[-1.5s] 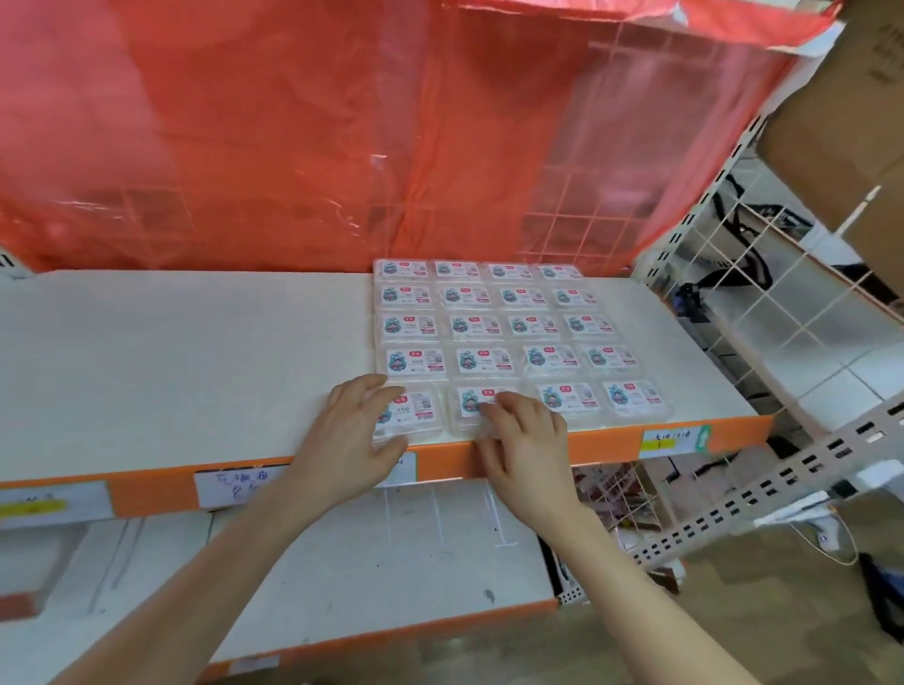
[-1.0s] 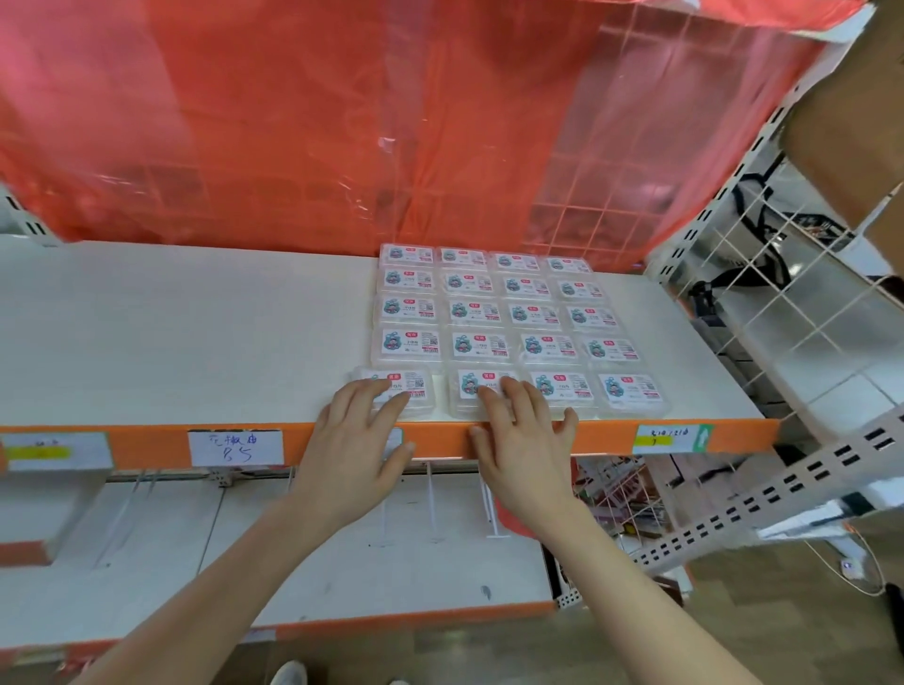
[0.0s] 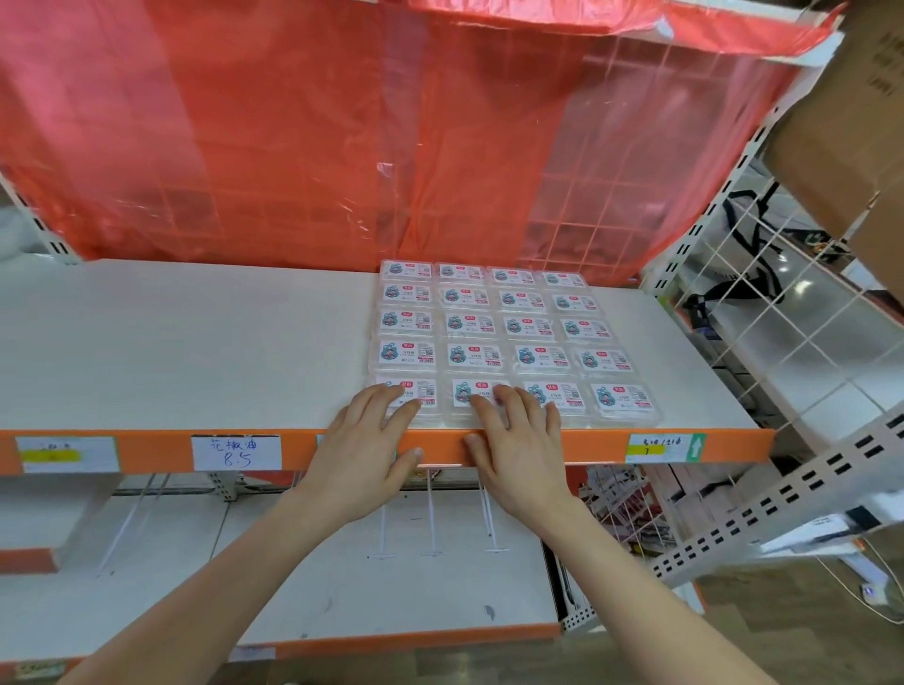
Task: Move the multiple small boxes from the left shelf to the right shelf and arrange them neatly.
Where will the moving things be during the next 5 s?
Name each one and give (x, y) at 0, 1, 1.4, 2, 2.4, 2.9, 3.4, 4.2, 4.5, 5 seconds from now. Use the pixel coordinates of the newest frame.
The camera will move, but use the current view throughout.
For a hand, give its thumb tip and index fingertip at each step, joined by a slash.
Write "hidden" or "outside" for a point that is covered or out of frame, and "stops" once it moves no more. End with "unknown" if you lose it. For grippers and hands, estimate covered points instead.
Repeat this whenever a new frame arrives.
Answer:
left hand: (422, 442)/(417, 390) outside outside outside outside outside outside outside outside outside
right hand: (472, 443)/(483, 409) outside outside outside outside outside outside outside outside outside

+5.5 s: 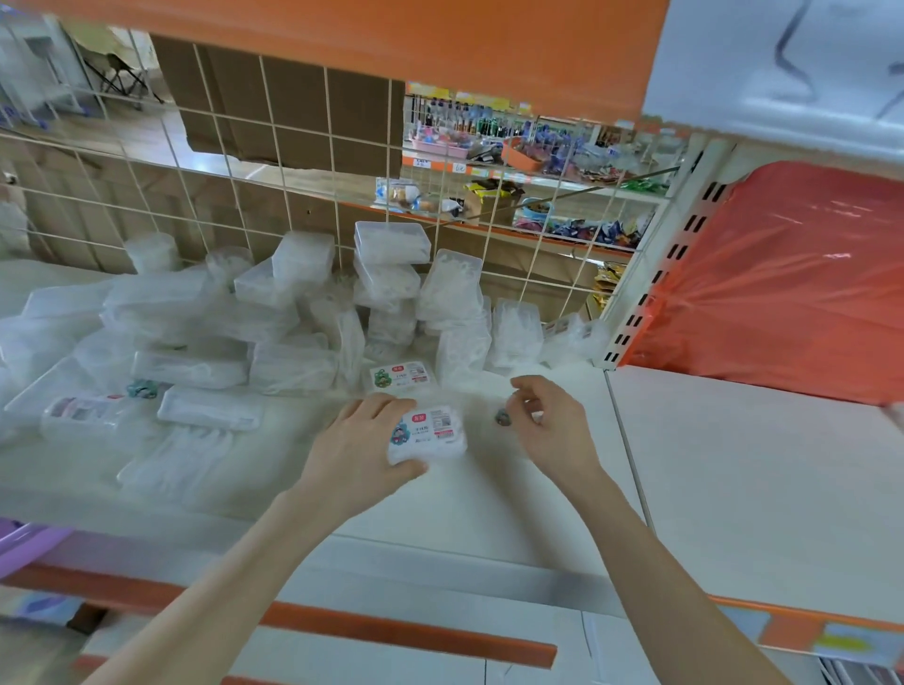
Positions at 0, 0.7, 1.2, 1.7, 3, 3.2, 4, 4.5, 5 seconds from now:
clear floss box with blue label: (517, 415) (537, 464) (698, 552) outside outside outside outside outside outside
clear floss box with blue label: (427, 434) (419, 452) (566, 506) (874, 667) outside outside outside outside outside
left hand: (428, 453)/(416, 389) (411, 475)/(410, 419) (564, 538)/(547, 473) outside/(839, 617) outside outside outside outside outside
right hand: (511, 399)/(507, 380) (531, 490)/(545, 447) (692, 594)/(710, 543) outside outside outside outside outside outside

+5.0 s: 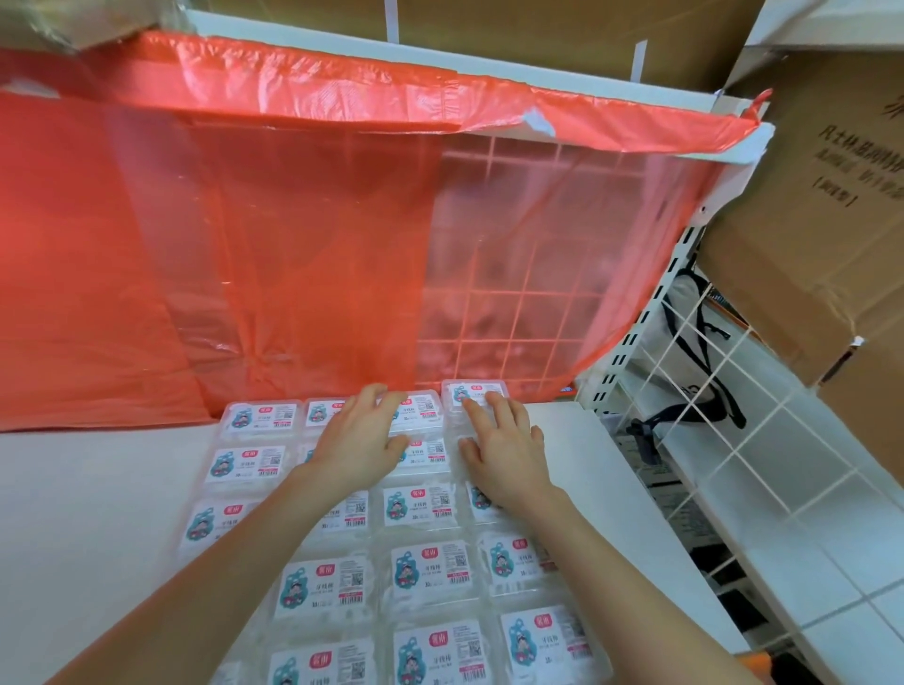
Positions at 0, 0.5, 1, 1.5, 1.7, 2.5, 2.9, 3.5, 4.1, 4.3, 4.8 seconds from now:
left hand: (407, 429)/(404, 384) (434, 461)/(421, 409) (437, 456)/(421, 402) (429, 447)/(416, 396) (373, 446)/(359, 398) outside unknown
right hand: (465, 433)/(467, 391) (466, 437)/(468, 394) (465, 435)/(468, 396) (456, 436)/(459, 395) (399, 439)/(405, 397) outside unknown

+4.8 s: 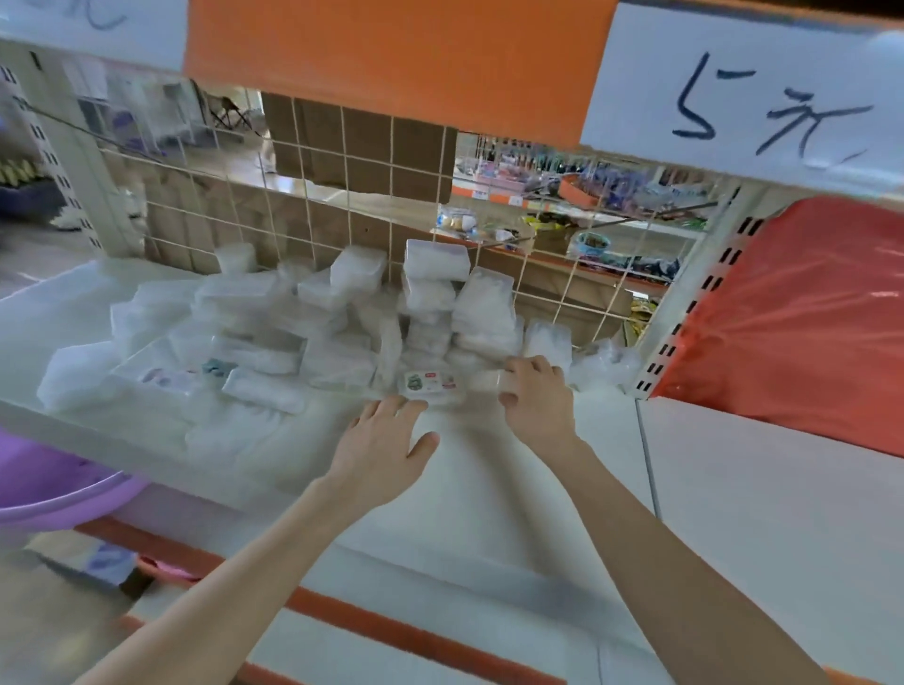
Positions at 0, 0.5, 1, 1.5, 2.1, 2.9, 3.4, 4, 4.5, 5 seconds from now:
clear floss box with green label: (431, 384) (431, 384) (431, 384) (431, 384) (427, 384) (461, 443) (456, 448) (503, 468) (703, 576) outside
clear floss box with blue label: (497, 381) (476, 423) (439, 451) (375, 448) (374, 448) (376, 450) (375, 461) (411, 456) (582, 530) outside
left hand: (434, 424)/(425, 390) (462, 427)/(472, 416) (426, 478)/(424, 409) (362, 468)/(353, 404) (371, 423)/(367, 379) (403, 458)/(397, 392) (365, 488)/(376, 417) (403, 481)/(402, 416) (580, 567)/(571, 482) outside
right hand: (508, 390)/(508, 366) (495, 446)/(494, 410) (459, 489)/(453, 441) (437, 438)/(436, 418) (439, 407)/(424, 366) (467, 468)/(467, 420) (441, 464)/(444, 418) (508, 502)/(512, 450) (709, 627)/(716, 556) outside

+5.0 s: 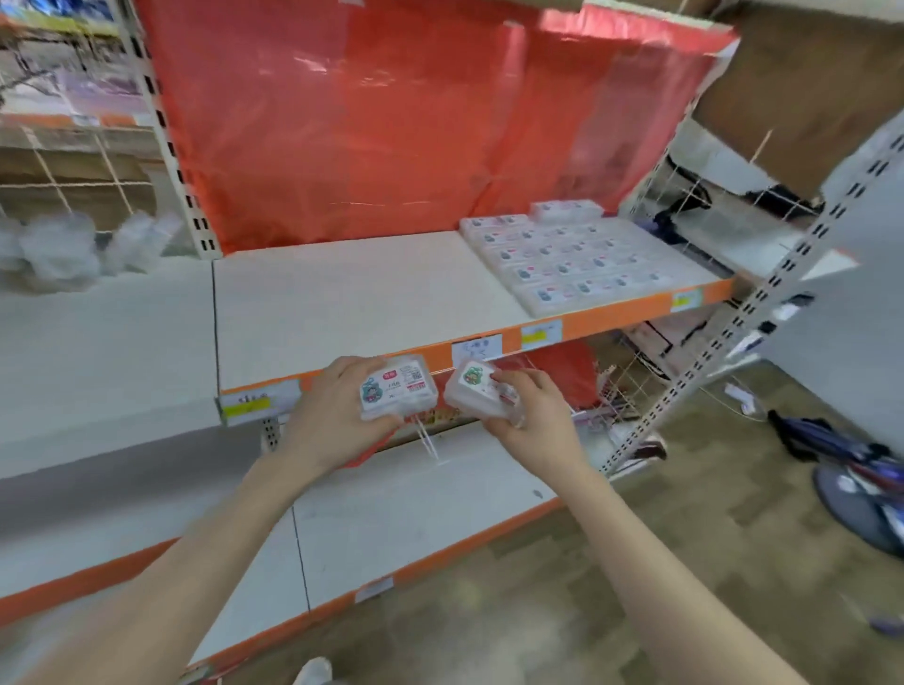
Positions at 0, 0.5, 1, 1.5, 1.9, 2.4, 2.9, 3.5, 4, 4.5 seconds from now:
clear floss box with green label: (484, 390) (588, 335) (611, 260) (610, 228) (597, 222) stops
clear floss box with blue label: (397, 388) (518, 323) (546, 268) (562, 241) (567, 235) (558, 235) (562, 228) stops
left hand: (404, 418)/(385, 361) (532, 338)/(515, 304) (557, 275)/(543, 244) (576, 245)/(561, 218) (583, 236)/(567, 211) (573, 239)/(562, 215) (592, 242)/(571, 222) (593, 241)/(572, 219) (585, 235)/(566, 214) (541, 250)/(488, 249)
right hand: (486, 416)/(492, 371) (586, 360)/(590, 327) (614, 283)/(609, 255) (619, 244)/(607, 221) (609, 235)/(593, 217) (606, 233)/(593, 213) (602, 235)/(592, 215) (602, 236)/(594, 217) (600, 228)/(590, 209) (525, 259)/(504, 236)

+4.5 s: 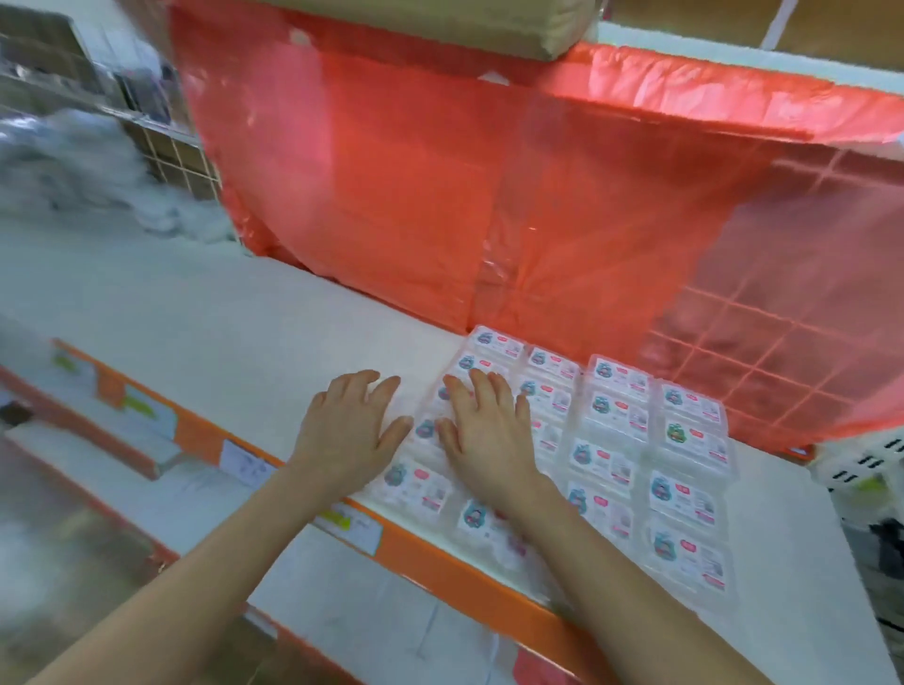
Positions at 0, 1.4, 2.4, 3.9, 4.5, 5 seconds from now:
clear floss box with blue label: hidden (165, 203) (165, 203) (87, 255) stops
clear floss box with blue label: hidden hidden hidden (174, 207) (76, 217) (50, 233)
left hand: (413, 412)/(394, 370) outside (65, 225)/(84, 206) (33, 237)/(59, 214) (58, 242)/(75, 188) (33, 249)/(59, 203)
right hand: (439, 414)/(448, 370) (32, 316)/(57, 289) (145, 220)/(160, 189) (161, 228)/(176, 204) (94, 216)/(82, 217) (42, 255)/(57, 214)

